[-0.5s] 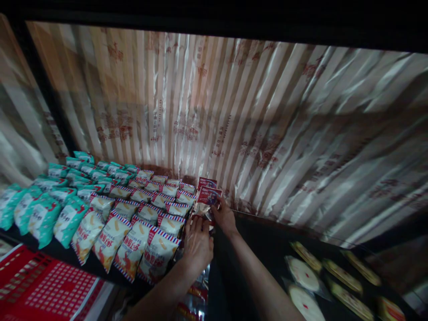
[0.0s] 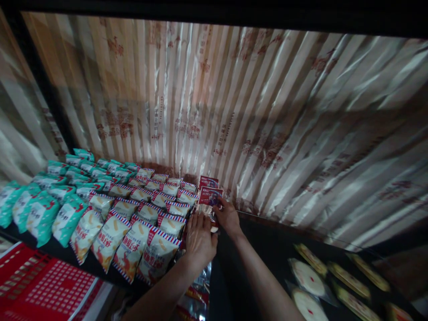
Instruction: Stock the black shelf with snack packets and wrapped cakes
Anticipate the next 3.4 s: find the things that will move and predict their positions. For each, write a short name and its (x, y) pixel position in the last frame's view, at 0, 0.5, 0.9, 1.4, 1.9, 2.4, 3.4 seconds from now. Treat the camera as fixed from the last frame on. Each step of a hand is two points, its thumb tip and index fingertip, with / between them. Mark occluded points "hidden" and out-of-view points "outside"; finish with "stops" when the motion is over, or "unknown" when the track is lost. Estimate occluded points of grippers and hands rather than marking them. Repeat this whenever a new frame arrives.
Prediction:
red and silver snack packet: (209, 205) (208, 204) (204, 200) stops
left hand: (214, 233)/(209, 217) (213, 224)/(210, 210) (212, 223)/(206, 208) (213, 223)/(206, 211) (215, 227)/(208, 212) (215, 228)/(209, 213) (213, 224)/(205, 211)
right hand: (215, 206)/(217, 198) (215, 207)/(216, 199) (207, 202)/(207, 195) (201, 201)/(200, 193) (203, 202)/(201, 194) (204, 202)/(201, 196) (200, 202)/(198, 193)

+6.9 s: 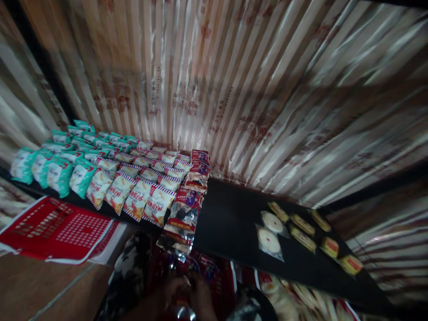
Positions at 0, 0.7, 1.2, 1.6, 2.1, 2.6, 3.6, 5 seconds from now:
red and silver snack packet: (183, 299) (216, 311) (223, 303) (209, 261) (197, 222) (192, 196) (191, 186) (191, 189)
right hand: (189, 285)/(184, 275) (230, 299)/(242, 281) (230, 292)/(230, 279) (214, 256)/(214, 249) (201, 217)/(215, 207) (198, 193)/(213, 183) (199, 188)/(203, 181) (221, 241)/(220, 231)

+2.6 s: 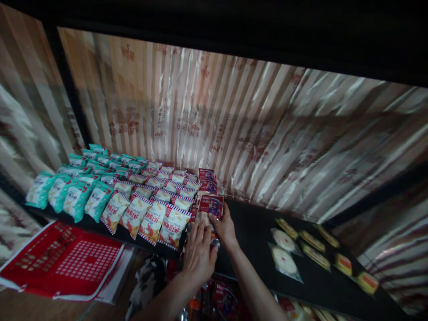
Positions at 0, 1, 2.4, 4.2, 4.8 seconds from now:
red and silver snack packet: (207, 217) (204, 206) stops
left hand: (213, 247)/(210, 225) (211, 234)/(208, 218) (233, 287)/(241, 276) outside/(212, 316) outside
right hand: (211, 213)/(224, 203) (211, 208)/(213, 201) (240, 263)/(237, 253) (216, 312)/(209, 304) (234, 316)/outside

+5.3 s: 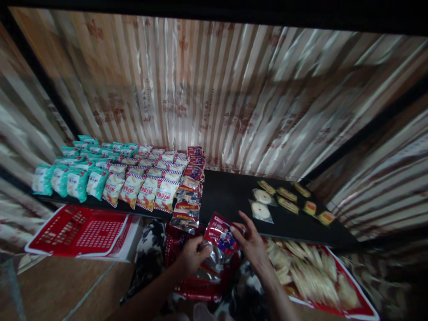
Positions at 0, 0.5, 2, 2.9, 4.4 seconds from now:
red and silver snack packet: (217, 244) (212, 226) (223, 216) (196, 190) (191, 185)
left hand: (213, 248)/(211, 250) (206, 227)/(206, 231) (197, 189)/(201, 183) (184, 199)/(187, 192) (189, 203)/(191, 194)
right hand: (232, 226)/(237, 213) (223, 223)/(220, 218) (229, 210)/(228, 209) (201, 180)/(205, 176) (192, 184)/(195, 179)

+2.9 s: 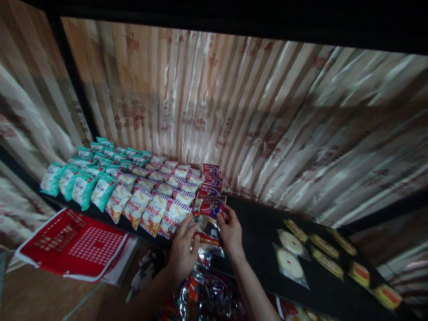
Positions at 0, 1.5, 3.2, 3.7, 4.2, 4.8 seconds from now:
red and silver snack packet: (209, 222) (203, 213) stops
red and silver snack packet: hidden hidden hidden hidden (212, 309) outside
left hand: (195, 235)/(199, 225) (200, 240)/(204, 228) (206, 301)/(210, 300) unknown
right hand: (218, 213)/(221, 206) (205, 214)/(208, 207) (221, 289)/(220, 280) (218, 282)/(214, 287) (223, 303)/(220, 307) outside/(267, 320)

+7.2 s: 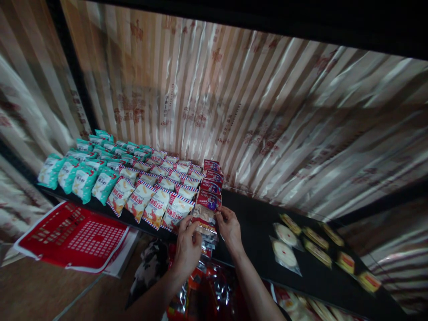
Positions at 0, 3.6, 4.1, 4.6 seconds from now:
red and silver snack packet: hidden hidden (220, 315) (247, 305)

